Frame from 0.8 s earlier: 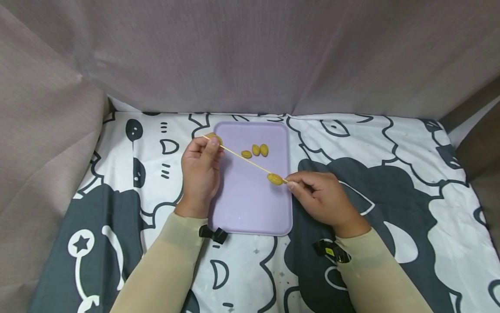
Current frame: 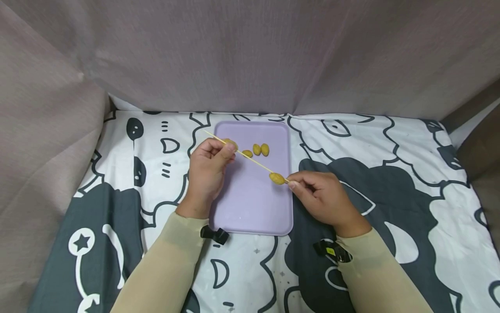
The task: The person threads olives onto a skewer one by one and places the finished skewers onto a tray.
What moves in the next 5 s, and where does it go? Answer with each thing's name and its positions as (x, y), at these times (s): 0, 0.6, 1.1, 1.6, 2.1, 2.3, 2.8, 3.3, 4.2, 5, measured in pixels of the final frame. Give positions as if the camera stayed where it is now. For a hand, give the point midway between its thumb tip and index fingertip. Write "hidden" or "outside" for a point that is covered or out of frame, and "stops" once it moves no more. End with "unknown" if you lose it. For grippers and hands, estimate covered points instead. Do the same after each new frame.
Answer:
wooden skewer: (252, 160) (252, 159) (252, 161) (251, 162) (249, 163) (248, 163) (247, 166) (247, 165) (264, 138) (262, 140)
green olive: (277, 178) (278, 179) (278, 178) (278, 179) (277, 179) (277, 180) (277, 181) (277, 180) (293, 164) (292, 164)
green olive: (230, 144) (239, 150) (246, 156) (252, 161) (257, 165) (259, 166) (262, 168) (263, 168) (281, 150) (280, 151)
left hand: (238, 148) (248, 154) (256, 159) (262, 164) (266, 167) (268, 169) (271, 172) (272, 171) (256, 149) (262, 153)
right hand: (296, 184) (297, 184) (297, 184) (296, 184) (296, 184) (295, 184) (295, 184) (297, 183) (310, 170) (310, 171)

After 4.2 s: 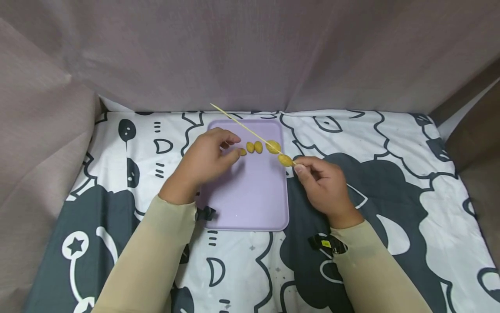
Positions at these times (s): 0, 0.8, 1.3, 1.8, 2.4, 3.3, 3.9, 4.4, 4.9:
wooden skewer: (256, 136) (254, 138) (254, 139) (254, 139) (252, 142) (246, 148) stops
green olive: (285, 161) (285, 161) (285, 162) (284, 162) (282, 164) (279, 168) stops
green olive: (273, 147) (272, 148) (272, 150) (272, 150) (270, 151) (265, 157) stops
green olive: (242, 152) (244, 152) (242, 155) (246, 148) (233, 143) (195, 127) stops
left hand: (249, 147) (255, 151) (253, 157) (253, 149) (238, 143) (202, 126) stops

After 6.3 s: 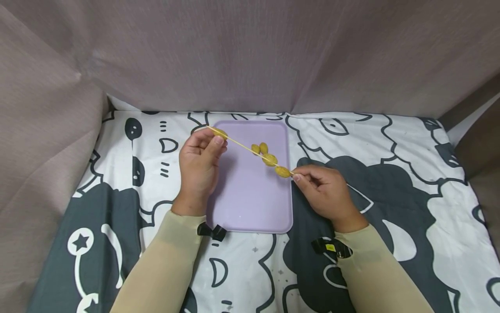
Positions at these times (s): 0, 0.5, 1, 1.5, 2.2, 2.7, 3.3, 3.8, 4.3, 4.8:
green olive: (220, 134) (231, 139) (239, 143) (244, 146) (251, 151) (255, 154) (259, 155) (258, 153) (260, 149) (262, 148)
left hand: (227, 136) (238, 142) (246, 147) (252, 149) (259, 153) (262, 154) (265, 156) (264, 153) (262, 149) (263, 147)

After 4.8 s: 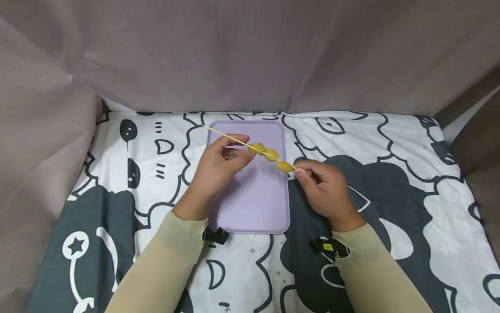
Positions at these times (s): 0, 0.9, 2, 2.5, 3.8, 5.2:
green olive: hidden hidden (264, 156) (259, 159) (211, 139) (200, 136)
left hand: (259, 148) (271, 150) (273, 158) (267, 158) (216, 134) (208, 132)

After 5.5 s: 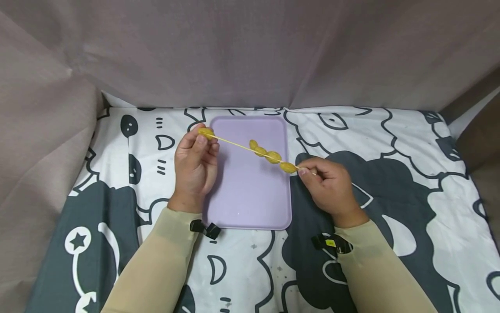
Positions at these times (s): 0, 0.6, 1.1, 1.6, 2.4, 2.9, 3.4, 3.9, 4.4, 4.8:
green olive: (206, 132) (210, 134) (211, 134) (218, 137) (229, 142) (236, 146) (242, 149) (243, 150) (244, 143) (245, 142)
left hand: (213, 131) (216, 133) (217, 132) (223, 135) (236, 143) (243, 146) (248, 150) (250, 151) (253, 147) (256, 148)

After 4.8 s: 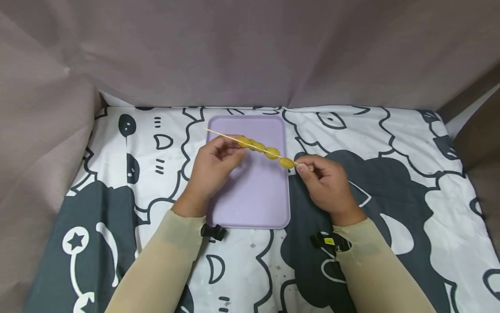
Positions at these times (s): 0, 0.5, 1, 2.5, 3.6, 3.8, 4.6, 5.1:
green olive: (252, 143) hidden hidden (248, 149) (206, 133) (201, 132) (193, 129) (194, 128)
left hand: (254, 148) (260, 146) (263, 147) (254, 149) (214, 130) (209, 128) (199, 126) (200, 125)

